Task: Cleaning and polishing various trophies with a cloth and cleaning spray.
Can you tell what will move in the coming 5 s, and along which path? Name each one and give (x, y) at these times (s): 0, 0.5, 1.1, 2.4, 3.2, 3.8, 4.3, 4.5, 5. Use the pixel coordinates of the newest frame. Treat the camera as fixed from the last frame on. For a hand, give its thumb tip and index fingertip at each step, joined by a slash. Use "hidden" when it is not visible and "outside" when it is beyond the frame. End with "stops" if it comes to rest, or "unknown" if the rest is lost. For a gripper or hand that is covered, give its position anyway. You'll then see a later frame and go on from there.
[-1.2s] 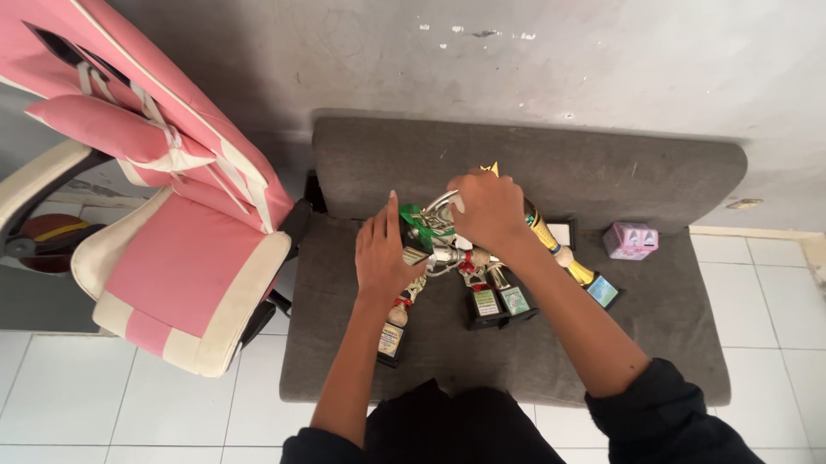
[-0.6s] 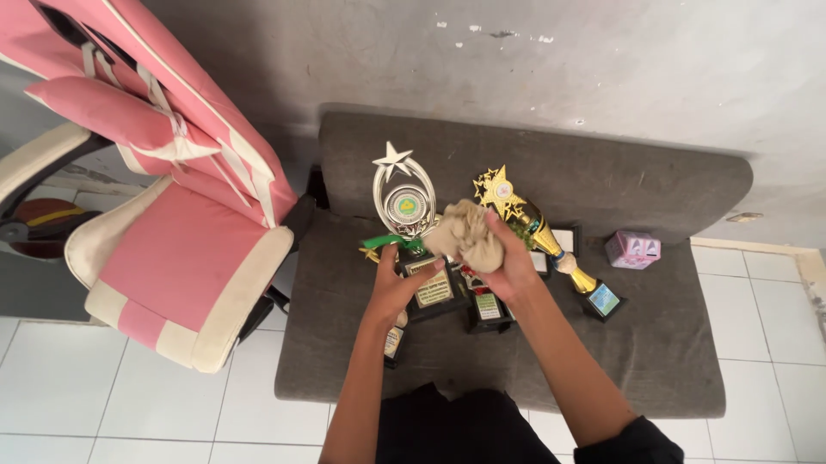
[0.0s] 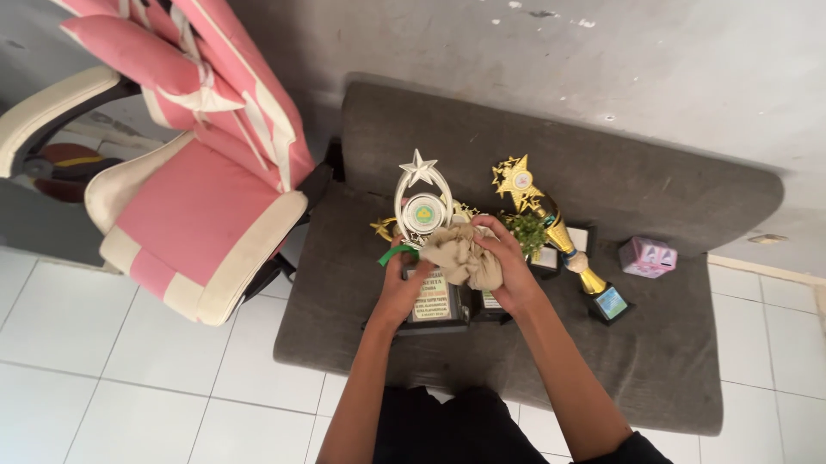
silver star trophy with green ribbon: (425, 245) (421, 245) (448, 256) (448, 247) (417, 252) (447, 266) (443, 265) (449, 277) (458, 280)
beige cleaning cloth: (463, 256) (472, 268) (484, 264) (500, 276) (526, 259) (501, 284) (510, 260) (480, 266) (475, 270)
left hand: (430, 262)/(409, 234) (450, 273)/(415, 236) (440, 249)/(437, 237) (469, 261)/(444, 242) (438, 258)/(410, 253) (443, 268)/(453, 258) (431, 255)/(429, 247) (441, 265)/(442, 258) (456, 273)/(449, 274)
right hand: (478, 237)/(470, 226) (468, 267)/(464, 249) (481, 265)/(481, 246) (518, 281)/(505, 256) (530, 258)/(526, 253) (516, 277)/(494, 261) (523, 254)/(526, 231) (470, 275)/(480, 240) (480, 280)/(471, 257)

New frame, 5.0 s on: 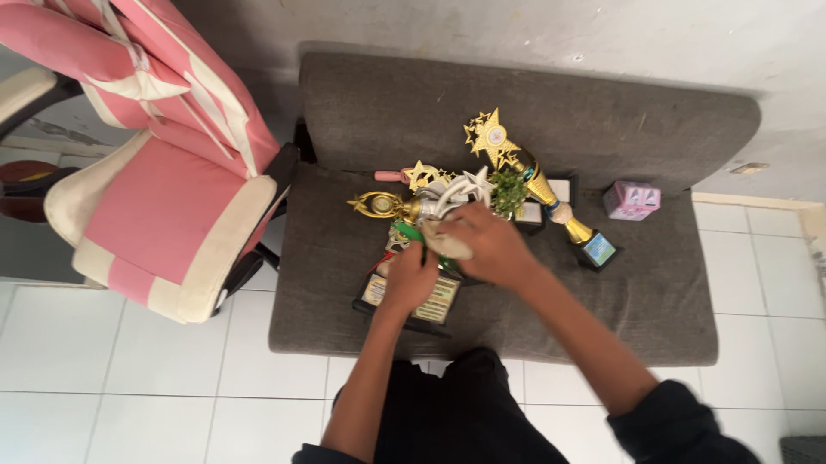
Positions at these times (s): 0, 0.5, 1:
silver star trophy with green ribbon: (436, 255) (446, 273) (446, 274)
left hand: (433, 249)/(427, 251) (444, 262)/(442, 260) (441, 263)/(436, 263)

